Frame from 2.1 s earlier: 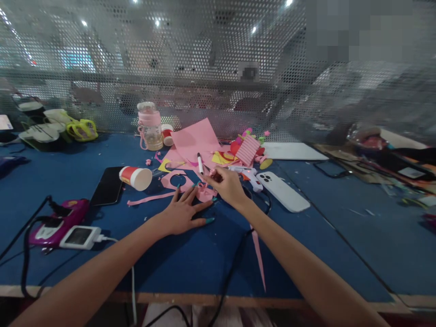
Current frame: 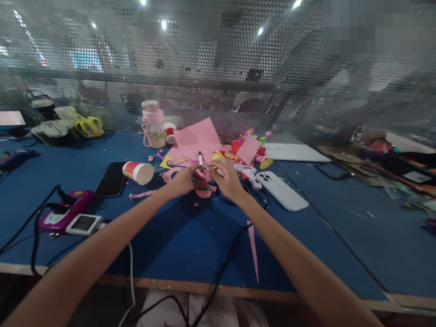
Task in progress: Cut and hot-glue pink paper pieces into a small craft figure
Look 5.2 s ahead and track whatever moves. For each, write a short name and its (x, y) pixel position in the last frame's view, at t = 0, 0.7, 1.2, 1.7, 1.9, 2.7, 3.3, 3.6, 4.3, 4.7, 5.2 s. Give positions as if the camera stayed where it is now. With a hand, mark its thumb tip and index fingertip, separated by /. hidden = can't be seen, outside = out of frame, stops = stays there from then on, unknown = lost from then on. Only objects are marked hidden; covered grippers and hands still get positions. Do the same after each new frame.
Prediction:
pink paper craft figure: (203, 185) (205, 185) (205, 185) (206, 184) (206, 184) (205, 182) (205, 175) (205, 176) (206, 179) (203, 177) (204, 176)
left hand: (207, 190)/(207, 172) (203, 187)/(203, 185) (204, 187)/(204, 185) (205, 188)/(204, 185) (205, 188)/(204, 185) (203, 187)/(201, 185) (207, 182)/(202, 175) (208, 183)/(203, 177) (207, 186)/(205, 180) (203, 182)/(201, 177) (202, 183)/(202, 177)
right hand: (208, 168)/(202, 168) (206, 169)/(200, 168) (205, 169)/(198, 168) (227, 170)/(223, 164) (228, 172)/(223, 166) (228, 171)/(223, 168) (220, 174)/(212, 176) (217, 176)/(208, 175) (215, 177)/(208, 171) (222, 175)/(207, 176) (225, 174)/(205, 176)

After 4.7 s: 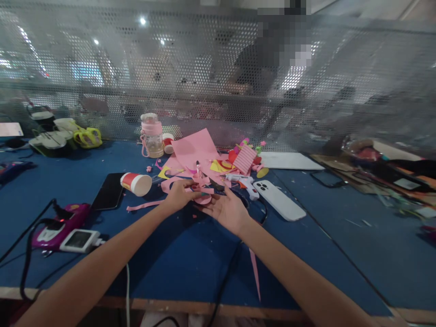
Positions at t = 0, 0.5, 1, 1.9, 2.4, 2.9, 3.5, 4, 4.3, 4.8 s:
left hand: (202, 193)/(200, 189) (201, 195)/(201, 188) (199, 190)/(197, 182) (202, 194)/(197, 184) (202, 191)/(199, 179) (199, 189)/(193, 177) (200, 190)/(195, 181) stops
right hand: (221, 186)/(206, 187) (224, 185)/(205, 187) (216, 186)/(213, 185) (203, 195)/(202, 182) (210, 189)/(214, 175) (219, 185)/(207, 187) (221, 184)/(205, 187) (214, 189)/(209, 188) (204, 196)/(204, 189) (201, 198)/(200, 192)

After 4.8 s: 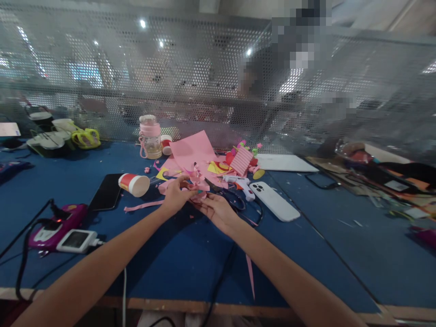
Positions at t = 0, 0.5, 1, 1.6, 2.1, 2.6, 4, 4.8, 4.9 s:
pink paper craft figure: (198, 186) (198, 186) (198, 186) (197, 185) (198, 186) (199, 185) (202, 188) (210, 188) (211, 189)
left hand: (200, 191)/(193, 181) (199, 191)/(194, 182) (198, 192)/(193, 182) (199, 190)/(192, 179) (199, 191)/(193, 180) (199, 190)/(191, 179) (195, 194)/(198, 180) (209, 202)/(203, 182) (208, 202)/(204, 182)
right hand: (198, 198)/(197, 192) (199, 201)/(196, 195) (199, 203)/(195, 195) (200, 203)/(194, 194) (199, 201)/(196, 196) (196, 199)/(195, 197) (201, 194)/(202, 180) (221, 180)/(222, 183) (220, 181)/(222, 183)

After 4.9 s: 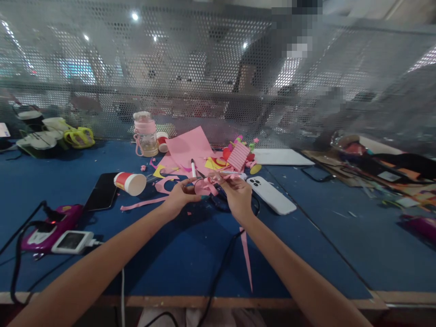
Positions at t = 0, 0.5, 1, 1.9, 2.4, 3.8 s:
pink paper craft figure: (207, 185) (206, 188) (206, 189) (207, 191) (206, 191) (220, 131)
left hand: (205, 199)/(200, 179) (202, 197)/(200, 183) (200, 200)/(201, 188) (198, 198)/(198, 185) (196, 193)/(198, 189) (192, 186)/(190, 184)
right hand: (217, 178)/(218, 179) (214, 180)/(214, 182) (211, 181)/(210, 182) (205, 178)/(203, 173) (205, 179)/(203, 175) (221, 122)/(225, 128)

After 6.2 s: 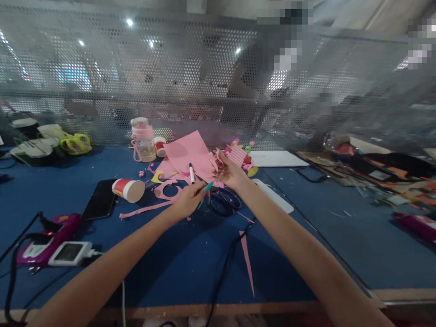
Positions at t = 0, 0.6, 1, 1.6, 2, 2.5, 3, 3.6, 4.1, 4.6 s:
pink paper craft figure: (219, 164) (219, 163) (220, 164) (205, 175) (205, 177) (215, 155) (214, 139) (214, 147) stops
pink striped paper card: (237, 155) (237, 155) (237, 155) (237, 155) (237, 155) (237, 155) (237, 155) (237, 155) (235, 149) (225, 148)
left hand: (209, 188)/(209, 197) (201, 191)/(197, 186) (205, 195)/(200, 201) (205, 194)/(203, 185) (205, 198)/(204, 186) (203, 205)/(197, 202) (202, 207)/(197, 204) (203, 208)/(198, 205) (202, 205)/(198, 204) (202, 201)/(197, 203)
right hand: (216, 151)/(218, 153) (222, 151)/(223, 155) (218, 149)/(220, 153) (206, 163)/(208, 164) (205, 165)/(206, 163) (214, 148)/(217, 150) (215, 134)/(218, 135) (218, 134)/(222, 134) (216, 163)/(228, 153) (215, 159)/(219, 148)

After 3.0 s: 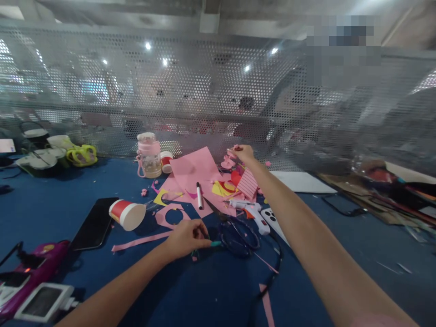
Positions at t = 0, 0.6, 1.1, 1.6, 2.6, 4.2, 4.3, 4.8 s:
pink striped paper card: (247, 183) (247, 183) (255, 174) (242, 172) (230, 192) stops
left hand: (213, 243)/(206, 238) (215, 245)/(207, 239) (213, 241)/(207, 238) (212, 236)/(207, 237) (169, 187)/(167, 178) (211, 240)/(209, 211) (202, 228)/(203, 213) (195, 251)/(192, 221)
right hand: (228, 151)/(231, 152) (232, 151)/(236, 151) (228, 184)/(242, 173) (228, 180)/(232, 167) (199, 227)/(205, 236) (207, 213)/(203, 217) (212, 212)/(199, 213) (213, 217)/(207, 194)

